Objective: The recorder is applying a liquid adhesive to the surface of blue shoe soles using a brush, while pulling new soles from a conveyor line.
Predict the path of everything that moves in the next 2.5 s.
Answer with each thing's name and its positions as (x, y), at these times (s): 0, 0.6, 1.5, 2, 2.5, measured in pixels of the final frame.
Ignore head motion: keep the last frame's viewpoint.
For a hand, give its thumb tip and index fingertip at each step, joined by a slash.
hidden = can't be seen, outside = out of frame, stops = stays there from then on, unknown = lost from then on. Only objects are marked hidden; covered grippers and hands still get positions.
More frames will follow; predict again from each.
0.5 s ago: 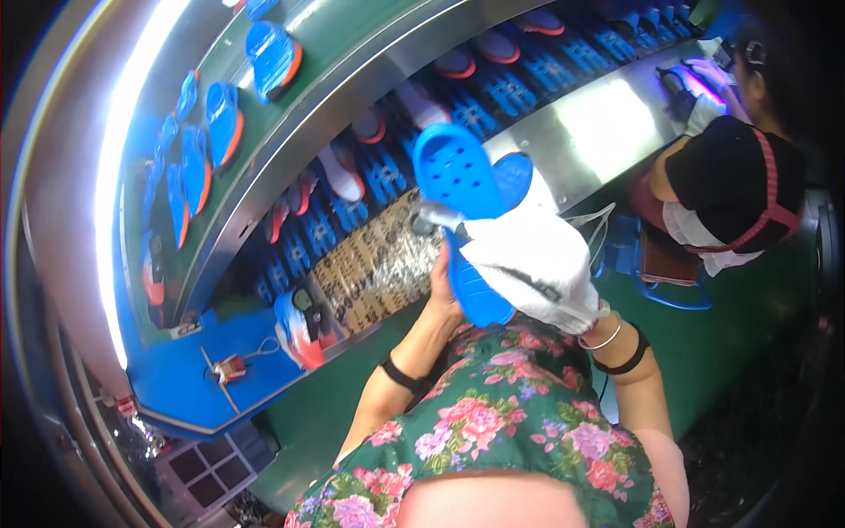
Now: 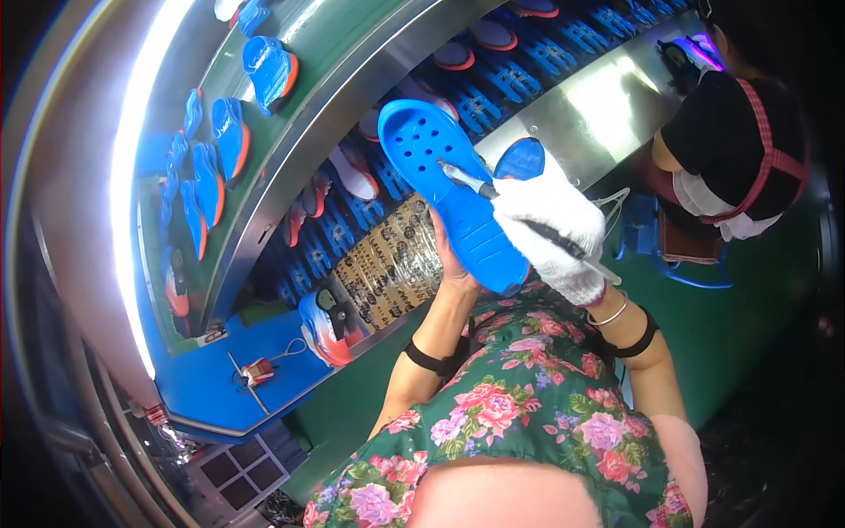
blue perforated shoe sole: (453, 198) (431, 176) (446, 166) (457, 153) (473, 149)
glue brush with feed tube: (508, 206) (503, 257) (502, 283) (506, 271) (505, 264)
left hand: (421, 208)/(474, 172) (397, 199)/(474, 160) (403, 189)/(489, 161) (394, 172)/(489, 153) (410, 159)/(499, 153)
right hand: (509, 227)/(503, 207) (502, 269)/(493, 260) (502, 298)/(493, 290) (507, 286)/(503, 278) (503, 279)/(501, 264)

